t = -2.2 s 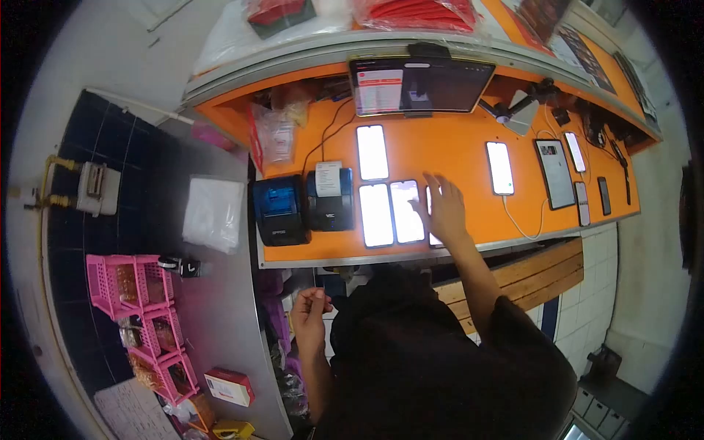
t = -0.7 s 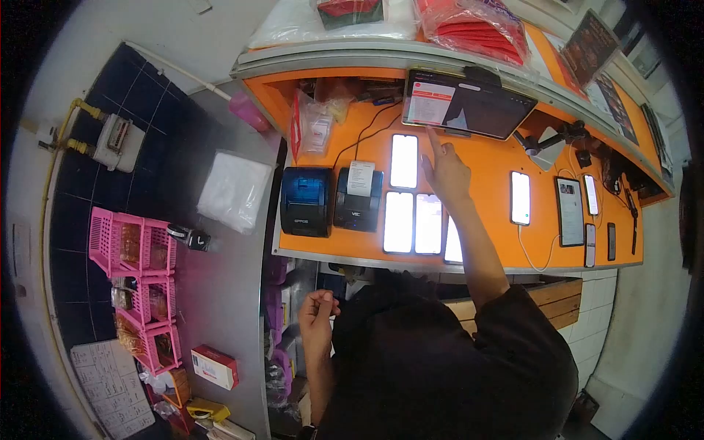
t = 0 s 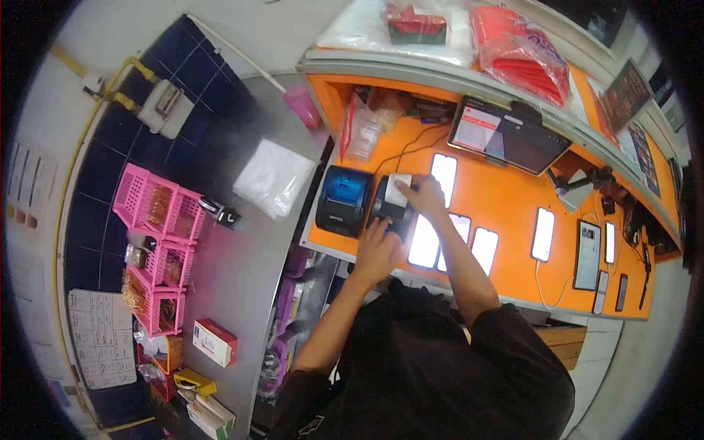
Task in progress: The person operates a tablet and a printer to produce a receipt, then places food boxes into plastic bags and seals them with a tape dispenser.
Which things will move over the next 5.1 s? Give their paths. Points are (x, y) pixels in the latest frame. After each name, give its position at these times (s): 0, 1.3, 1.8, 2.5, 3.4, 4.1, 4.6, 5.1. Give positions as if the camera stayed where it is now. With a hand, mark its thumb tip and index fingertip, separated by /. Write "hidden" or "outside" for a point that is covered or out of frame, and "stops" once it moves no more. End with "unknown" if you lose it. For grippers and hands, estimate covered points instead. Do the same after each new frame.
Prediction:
first printed paper receipt: (397, 189) (421, 228) hidden hidden (425, 211) hidden hidden hidden
second printed paper receipt: hidden (393, 193) (386, 203) (419, 229) (383, 256) hidden hidden hidden
left hand: (398, 244)/(395, 239) (402, 242)/(394, 240) (400, 244)/(395, 238) (376, 219)/(391, 219) (374, 250)/(372, 250) (378, 238)/(371, 240) stops
right hand: (399, 183)/(411, 182) (409, 231)/(408, 223) (388, 210)/(395, 195) (425, 211)/(420, 208) (412, 207)/(423, 198) (406, 206)/(426, 194) (406, 207)/(427, 182) (404, 206)/(423, 179)

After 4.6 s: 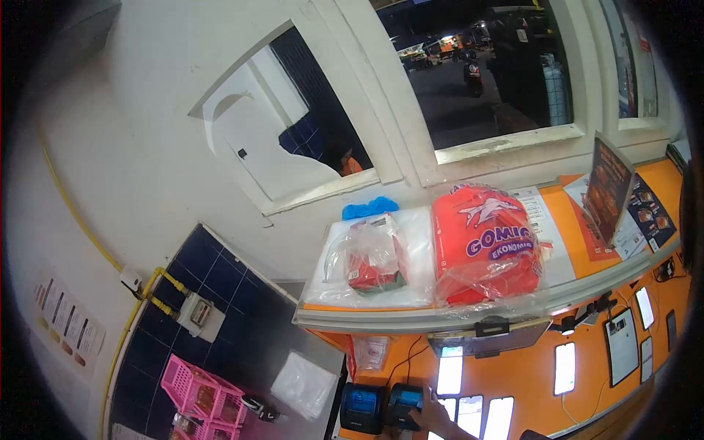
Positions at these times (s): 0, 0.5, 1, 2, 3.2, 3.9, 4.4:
bagged red and green food boxes: (373, 264) (373, 264) (373, 264) (365, 261) hidden hidden (220, 337)
left hand: (401, 425)/(396, 427) (399, 428)/(397, 431) (402, 430)/(395, 425) (406, 429)/(396, 426) outside unknown
right hand: (411, 411)/(430, 383) (411, 408)/(427, 381) (373, 367)/(380, 354) (364, 223)/(371, 217) outside outside outside

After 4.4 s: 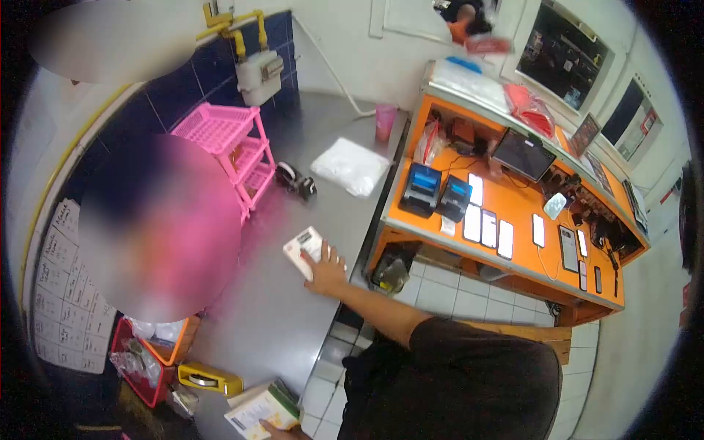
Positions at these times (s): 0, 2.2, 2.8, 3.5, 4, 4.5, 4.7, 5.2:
red and white food box: (307, 251) (314, 232) stops
green, yellow and white food boxes: (262, 411) (260, 303) stops
clear plastic bag: hidden (306, 198) (386, 284) (388, 264) (416, 270) (426, 246) (426, 237) (434, 231)
left hand: (263, 421)/(269, 413) (317, 243)/(309, 236) (391, 271)/(393, 261) (330, 254)/(318, 252) (369, 254)/(354, 260) (411, 235)/(410, 253) (416, 235)/(415, 252) (432, 234)/(431, 243)
right hand: (309, 283)/(303, 248) (348, 202)/(332, 197) (360, 294)/(347, 292) (438, 258)/(434, 261) (427, 251)/(423, 253) (422, 250)/(414, 252) (429, 240)/(423, 243) (431, 221)/(430, 232)

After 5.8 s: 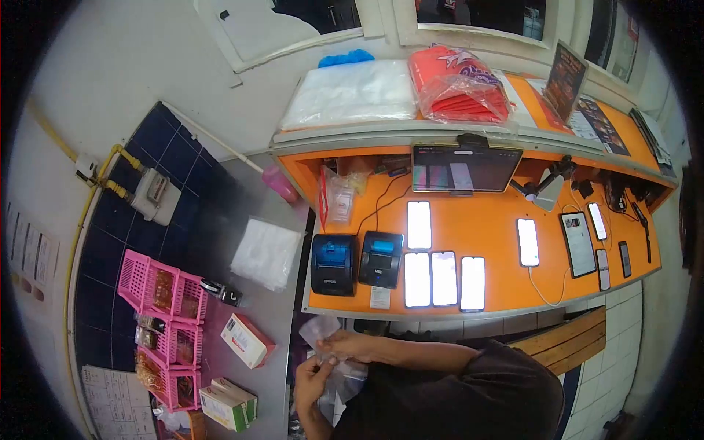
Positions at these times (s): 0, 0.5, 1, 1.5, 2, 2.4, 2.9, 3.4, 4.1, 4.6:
red and white food box: (248, 340) (248, 340) (248, 340) (245, 339) (270, 342) (283, 387) (266, 354) (270, 344) (249, 351) (249, 351)
clear plastic bag: (332, 357) (302, 354) (281, 398) (269, 423) (249, 425) (230, 400) (254, 380) (260, 374) (221, 376) (201, 364)
left hand: (328, 358)/(328, 367) (276, 390)/(276, 395) (278, 404)/(252, 394) (272, 431)/(273, 427) (233, 406)/(239, 396) (209, 377)/(218, 368) (265, 416)/(251, 405) (252, 410)/(240, 404) (194, 387)/(194, 383) (195, 385)/(192, 385)
right hand: (315, 345)/(318, 347) (334, 309)/(328, 304) (273, 387)/(263, 390) (227, 349)/(227, 319) (259, 360)/(249, 326) (252, 394)/(242, 372) (248, 343)/(250, 344) (251, 345)/(269, 332) (206, 319)/(197, 305) (186, 328)/(181, 317)

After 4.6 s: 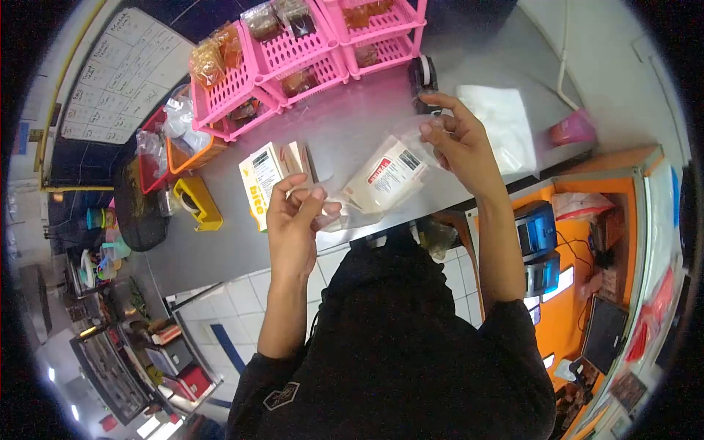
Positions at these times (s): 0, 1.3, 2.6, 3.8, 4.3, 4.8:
clear plastic bag: (376, 185) hidden (330, 167) (391, 174) (382, 195) (359, 202)
left hand: (319, 189)/(306, 175) (185, 268)/(188, 266) (257, 181)/(271, 182) (378, 188)/(382, 173) (307, 253)/(317, 235) (374, 225)/(346, 188)
right hand: (425, 126)/(425, 98) (140, 171)/(145, 165) (398, 176)/(409, 128) (437, 186)/(453, 142) (413, 202)/(405, 146) (302, 280)/(285, 253)

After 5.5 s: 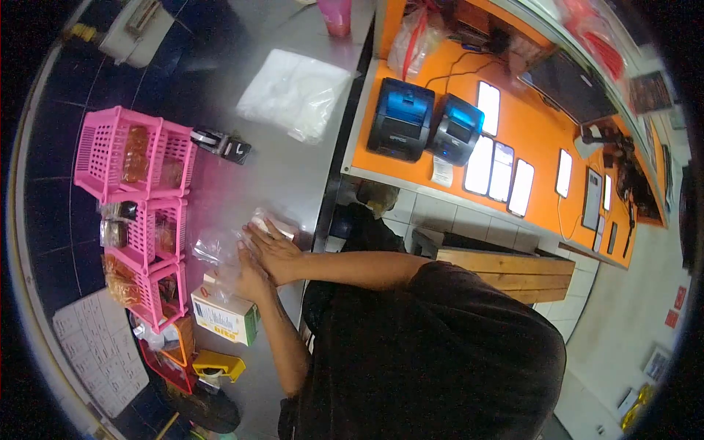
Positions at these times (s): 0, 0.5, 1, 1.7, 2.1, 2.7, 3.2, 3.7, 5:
red and white food box: (275, 231) (259, 264) (257, 335) (281, 242) (276, 259) (270, 250) (268, 254) (273, 251) (257, 263)
clear plastic bag: (248, 244) (263, 243) (222, 345) (275, 245) (265, 262) (255, 250) (262, 261) (267, 263) (259, 251)
left hand: (241, 239)/(247, 242) (309, 307)/(289, 293) (245, 362)/(257, 334) (201, 368)/(195, 370) (195, 375)/(190, 378) (161, 374)/(159, 368) (226, 297)/(229, 289) (249, 268)/(253, 264) (262, 262)/(262, 258)
right hand: (266, 281)/(246, 242) (261, 240)/(261, 232) (181, 356)/(178, 319) (277, 242)/(286, 234) (262, 254)/(271, 248) (244, 253)/(259, 235) (274, 256)/(264, 253) (269, 259)/(262, 258) (254, 247)/(261, 252)

